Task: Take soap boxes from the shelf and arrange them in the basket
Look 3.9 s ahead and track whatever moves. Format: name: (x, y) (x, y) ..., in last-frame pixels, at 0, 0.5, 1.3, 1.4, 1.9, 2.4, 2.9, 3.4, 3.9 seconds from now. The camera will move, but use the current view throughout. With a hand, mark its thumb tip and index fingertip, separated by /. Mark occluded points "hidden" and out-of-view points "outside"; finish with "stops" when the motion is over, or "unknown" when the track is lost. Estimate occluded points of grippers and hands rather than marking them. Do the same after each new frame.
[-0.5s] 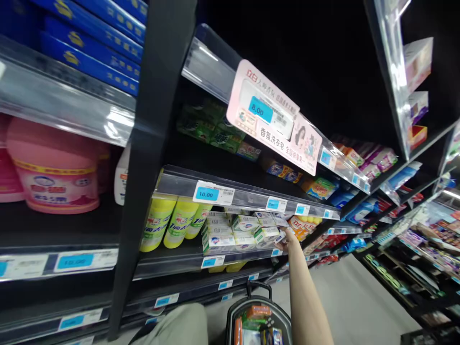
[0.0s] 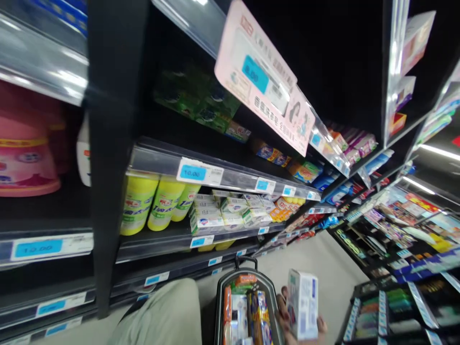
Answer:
white Safeguard soap box: (303, 305) outside outside outside outside outside outside outside outside
right hand: (317, 316)/(293, 290) outside outside outside outside outside outside outside outside

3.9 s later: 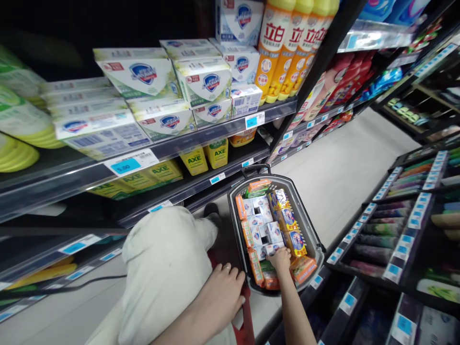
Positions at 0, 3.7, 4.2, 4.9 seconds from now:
white Safeguard soap box: (239, 21) hidden (264, 250) (264, 252)

